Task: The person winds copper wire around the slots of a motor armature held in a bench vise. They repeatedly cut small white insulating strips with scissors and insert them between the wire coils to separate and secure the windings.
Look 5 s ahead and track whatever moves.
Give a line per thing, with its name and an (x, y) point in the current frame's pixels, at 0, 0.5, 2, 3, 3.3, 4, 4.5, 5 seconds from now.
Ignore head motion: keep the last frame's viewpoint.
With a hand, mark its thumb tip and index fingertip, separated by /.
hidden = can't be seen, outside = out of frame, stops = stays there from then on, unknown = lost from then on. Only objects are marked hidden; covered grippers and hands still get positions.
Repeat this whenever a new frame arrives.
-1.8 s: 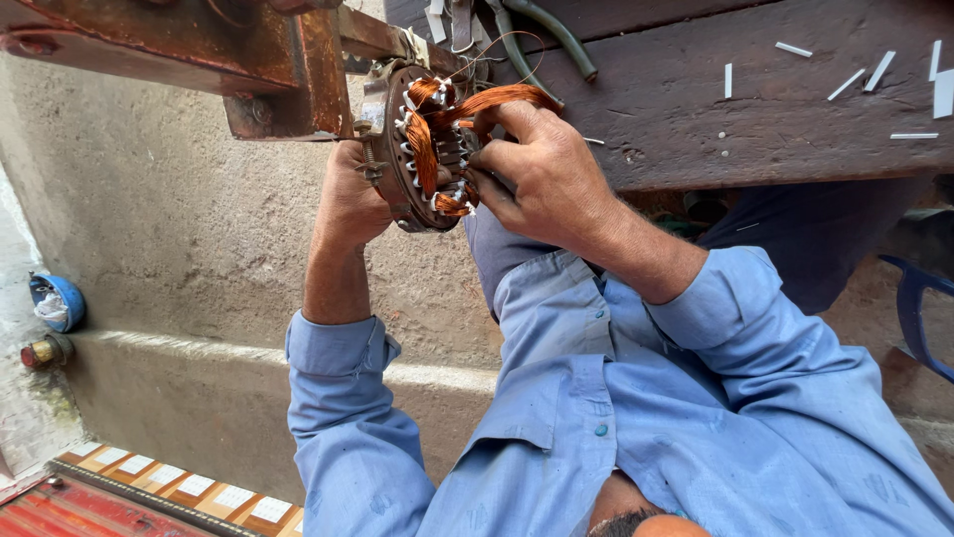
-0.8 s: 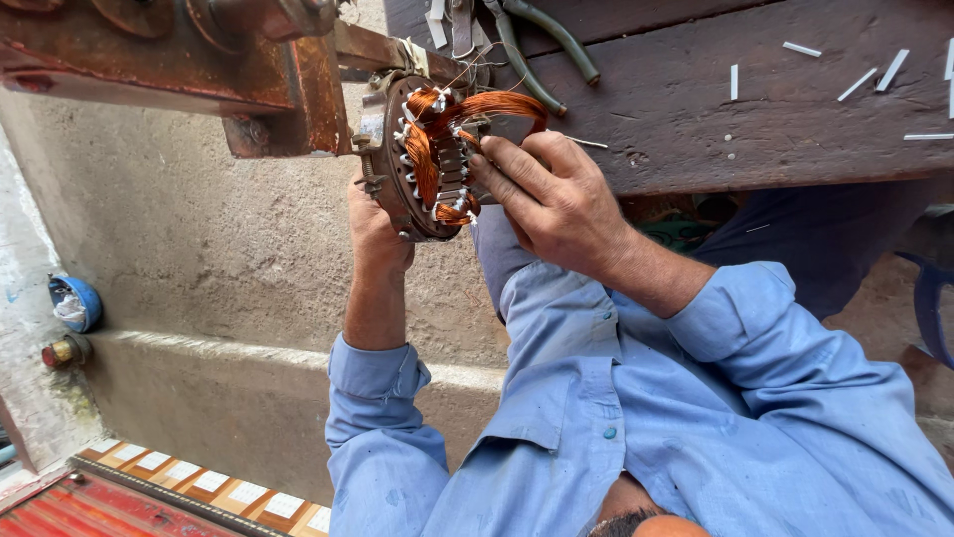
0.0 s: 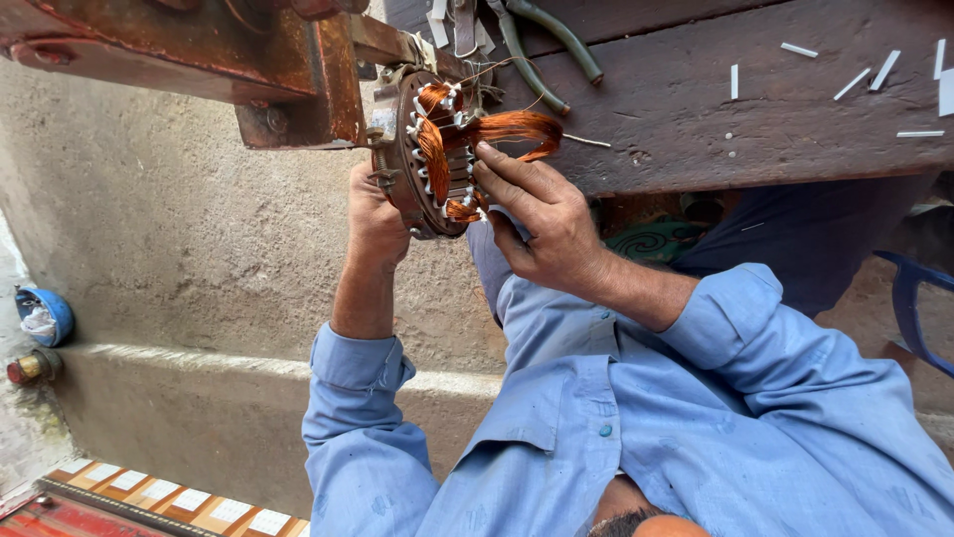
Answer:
copper wire coil: (514, 127) (509, 112) (516, 109) (515, 106) (516, 108) (511, 102) stops
right hand: (494, 214)/(473, 167) (500, 187)/(484, 171) (488, 166)/(498, 131) (489, 185)/(488, 166) (488, 187)/(487, 176) (492, 185)/(482, 173) (484, 195)/(481, 172) (482, 176)/(478, 146)

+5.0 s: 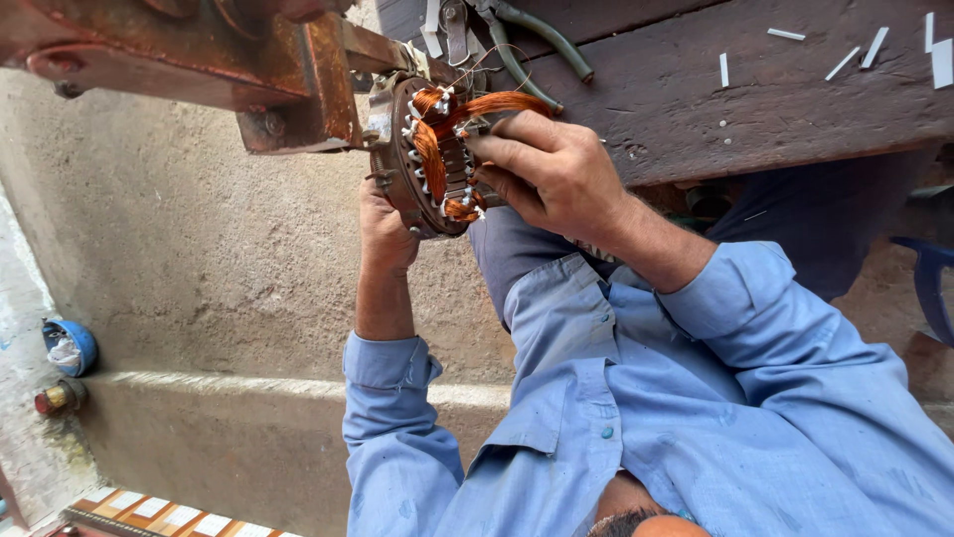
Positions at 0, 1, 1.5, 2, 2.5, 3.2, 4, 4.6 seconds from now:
copper wire coil: (504, 103) (496, 97) (467, 159) (478, 153) (475, 148) (473, 148) hidden hidden
left hand: (433, 186)/(426, 163) (431, 168)/(426, 147) (422, 170)/(420, 148) (445, 159)/(426, 143) (444, 156)/(422, 131) (448, 158)/(431, 132) (439, 154)/(419, 130) (437, 152)/(419, 130)
right hand: (482, 177)/(476, 148) (483, 162)/(491, 143) (467, 146)/(454, 113) (471, 132)/(467, 110) (475, 127)/(464, 109) (474, 129)/(460, 110) (475, 121)/(463, 101) (474, 125)/(464, 110)

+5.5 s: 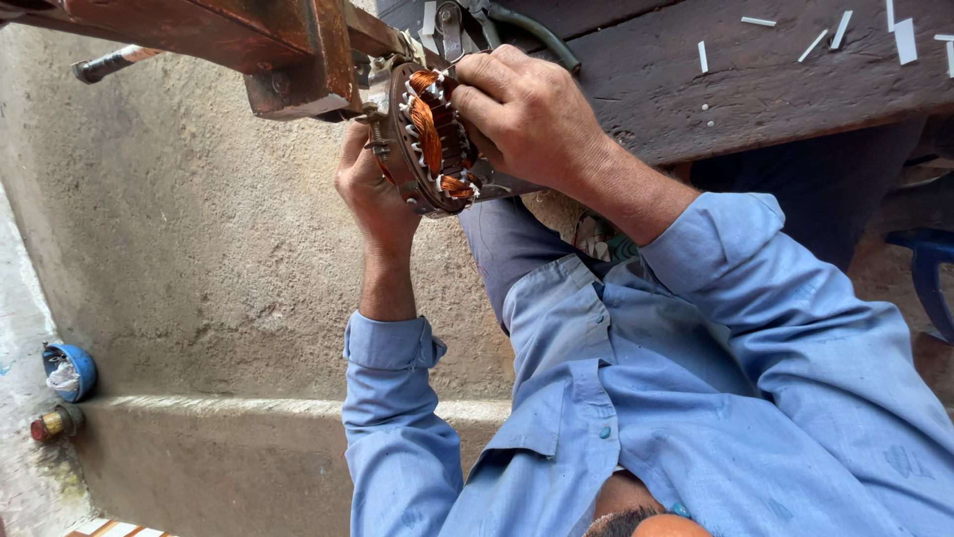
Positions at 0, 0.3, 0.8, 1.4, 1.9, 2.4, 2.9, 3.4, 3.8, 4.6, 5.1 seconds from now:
copper wire coil: hidden hidden hidden hidden (464, 111) (463, 115) (463, 122) (480, 123) (471, 122) (477, 118) (476, 115)
left hand: (423, 143)/(411, 128) (418, 142)/(412, 130) (418, 144)/(408, 134) (417, 146)/(412, 136) (418, 147)/(411, 136) (409, 174)/(407, 165) (404, 186)/(405, 175) (391, 167)/(391, 152) (408, 202)/(409, 178) (409, 183)/(404, 174) (391, 156)/(414, 169)
right hand: (467, 120)/(457, 93) (471, 123)/(471, 101) (470, 117)/(476, 102) (471, 122)/(470, 105) (482, 146)/(465, 130) (481, 165)/(469, 171) (484, 179)/(469, 178) (483, 184)/(472, 184) (478, 180)/(470, 179) (480, 177)/(471, 179) (492, 177)/(472, 176)

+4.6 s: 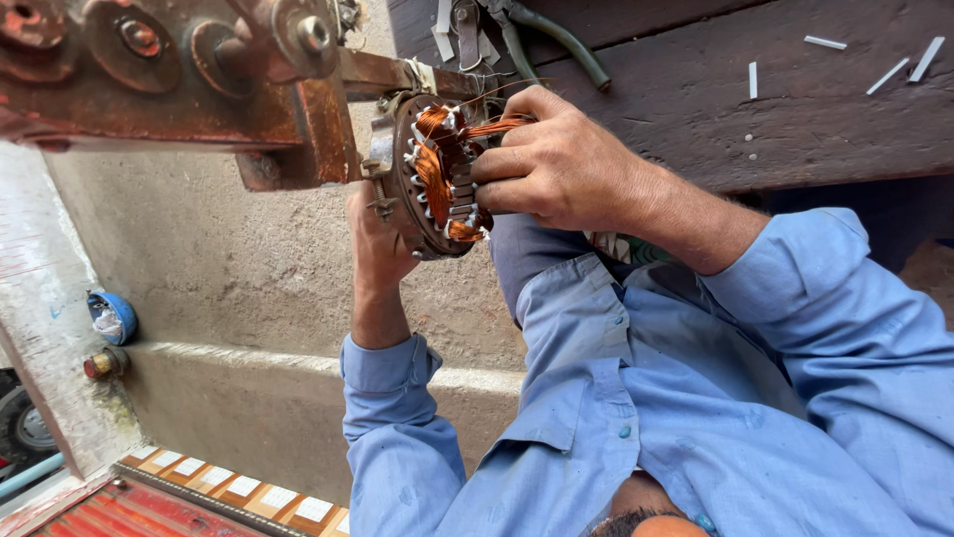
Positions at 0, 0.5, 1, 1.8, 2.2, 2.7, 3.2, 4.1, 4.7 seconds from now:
copper wire coil: (495, 128) (494, 122) (492, 124) (492, 124) (492, 125) (493, 128) (492, 126) (473, 100) (508, 119)
left hand: (422, 193)/(417, 181) (404, 164)/(428, 176) (374, 139)/(398, 130) (411, 171)/(435, 154) (431, 179)/(428, 169) (411, 188)/(421, 160) (424, 188)/(437, 175) (465, 183)/(459, 185) (467, 190)/(460, 184)
right hand: (495, 197)/(486, 201) (509, 194)/(487, 196) (500, 193)/(483, 197) (492, 200)/(484, 200) (498, 196)/(487, 201) (499, 197)/(485, 202) (507, 197)/(483, 198) (485, 121)/(501, 126) (505, 190)/(491, 186)

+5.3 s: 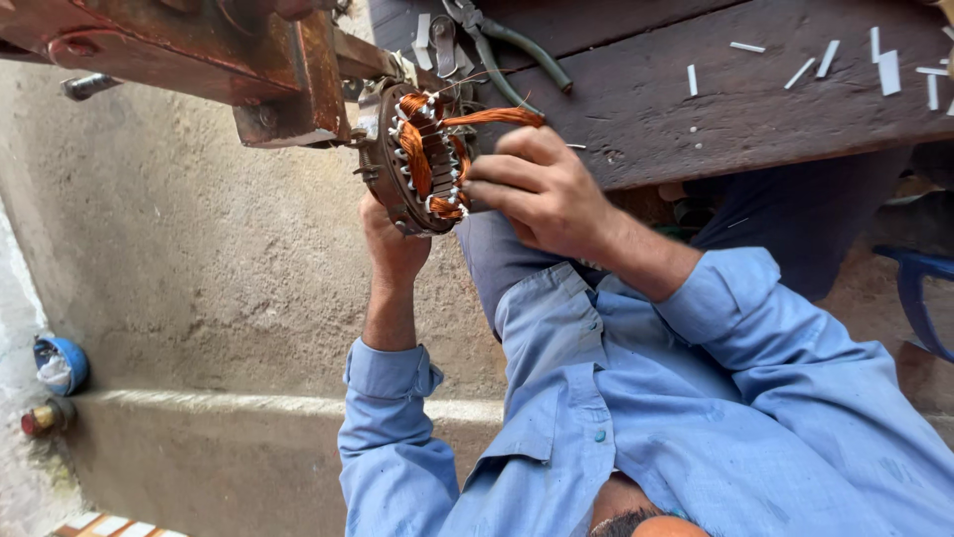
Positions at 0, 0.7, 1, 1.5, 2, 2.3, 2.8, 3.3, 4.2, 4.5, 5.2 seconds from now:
copper wire coil: (495, 116) (481, 121) (493, 121) (509, 126) (509, 126) (508, 109) (504, 122) (500, 122) (498, 128) (473, 131) (460, 116)
left hand: (442, 189)/(432, 184) (445, 184)/(438, 172) (452, 181)/(427, 153) (459, 185)/(444, 155) (450, 179)/(435, 140) (444, 183)/(433, 144) (446, 185)/(423, 167) (450, 181)/(419, 167) (418, 160)/(399, 169) (411, 157)/(399, 165) (447, 161)/(438, 148)
right hand: (489, 193)/(472, 184) (502, 123)/(501, 93) (520, 131)/(528, 102) (518, 66)/(513, 40) (530, 14)/outside (541, 124)/(514, 120) (551, 103)/(507, 108) (510, 121)/(479, 137) (541, 106)/(518, 136) (475, 172)/(463, 142) (493, 168)/(483, 156)

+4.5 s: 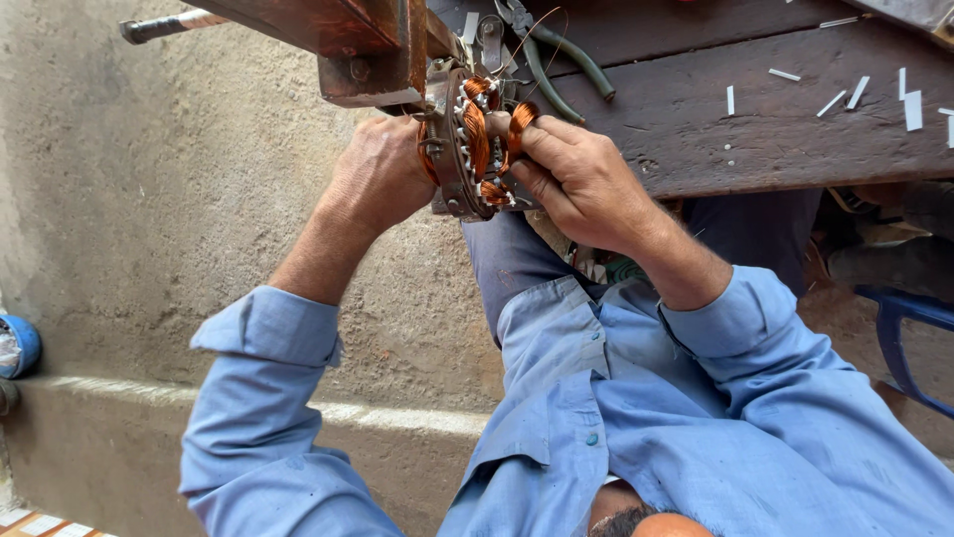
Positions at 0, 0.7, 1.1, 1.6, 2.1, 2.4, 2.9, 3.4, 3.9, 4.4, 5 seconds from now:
copper wire coil: (519, 128) (501, 115) (500, 118) (499, 133) (495, 145) (494, 146) (493, 147) (489, 147) (483, 155) (486, 150) (480, 158)
left hand: (442, 152)/(429, 158) (483, 157)/(475, 144) (483, 152)/(481, 143) (471, 158)/(473, 151) (469, 187)/(464, 174) (485, 189)/(476, 166) (484, 192)/(470, 167) (482, 181)/(470, 162) (454, 198)/(443, 185) (467, 194)/(456, 173) (442, 211)/(436, 197)
right hand: (517, 168)/(508, 138) (527, 169)/(518, 156) (524, 178)/(511, 158) (517, 181)/(507, 148) (513, 190)/(507, 180) (519, 189)/(507, 184) (520, 196)/(504, 187) (531, 203)/(502, 189) (530, 198)/(503, 189) (530, 202)/(501, 185) (535, 209)/(503, 192)

